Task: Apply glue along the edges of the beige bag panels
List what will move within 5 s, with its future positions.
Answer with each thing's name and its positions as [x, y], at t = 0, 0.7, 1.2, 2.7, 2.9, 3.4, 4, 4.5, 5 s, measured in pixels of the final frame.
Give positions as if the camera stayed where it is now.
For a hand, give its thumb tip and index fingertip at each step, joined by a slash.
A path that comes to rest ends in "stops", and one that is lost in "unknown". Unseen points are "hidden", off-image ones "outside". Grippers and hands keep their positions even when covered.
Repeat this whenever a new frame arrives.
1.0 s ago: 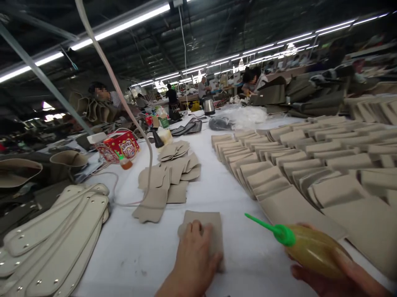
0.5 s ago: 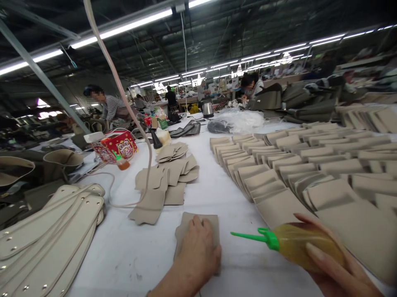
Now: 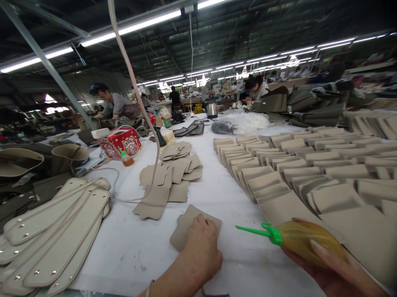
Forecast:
large glue bottle with green nozzle: [304, 242] [275, 231] [257, 228] [256, 237] [254, 248] [255, 251] [256, 251] [255, 256] [257, 239]
left hand: [213, 252]/[212, 233] [208, 231]/[217, 226] [207, 232]/[214, 231] [208, 235]/[215, 227] stops
right hand: [310, 240]/[297, 222] [269, 234]/[274, 210] [254, 232]/[256, 208] [253, 238]/[252, 217] [252, 246]/[251, 223] [252, 254]/[253, 230] [252, 257]/[253, 231] [254, 257]/[253, 230] [254, 241]/[255, 220]

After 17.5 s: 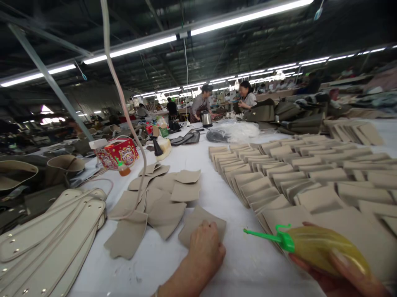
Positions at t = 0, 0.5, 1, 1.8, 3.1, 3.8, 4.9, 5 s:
large glue bottle with green nozzle: hidden [316, 255] [292, 244] [255, 222] [262, 227] [258, 235] stops
left hand: [218, 249]/[216, 238] [221, 246]/[218, 235] [209, 238]/[218, 236] [211, 239]/[225, 225] [210, 237]/[223, 225] stops

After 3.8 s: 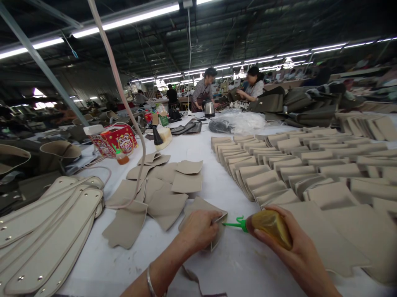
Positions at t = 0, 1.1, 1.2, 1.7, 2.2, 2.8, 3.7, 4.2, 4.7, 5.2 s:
large glue bottle with green nozzle: [267, 227] [266, 225] [265, 227] [268, 231] [267, 242] [269, 248] [268, 251] [270, 238] [267, 234] [282, 242]
right hand: [260, 225]/[266, 209] [259, 222]/[265, 208] [259, 223]/[263, 210] [260, 228]/[266, 214] [262, 238]/[267, 223] [262, 245]/[268, 228] [262, 249]/[266, 231] [264, 235]/[271, 218] [261, 231]/[269, 216] [275, 235]/[271, 223]

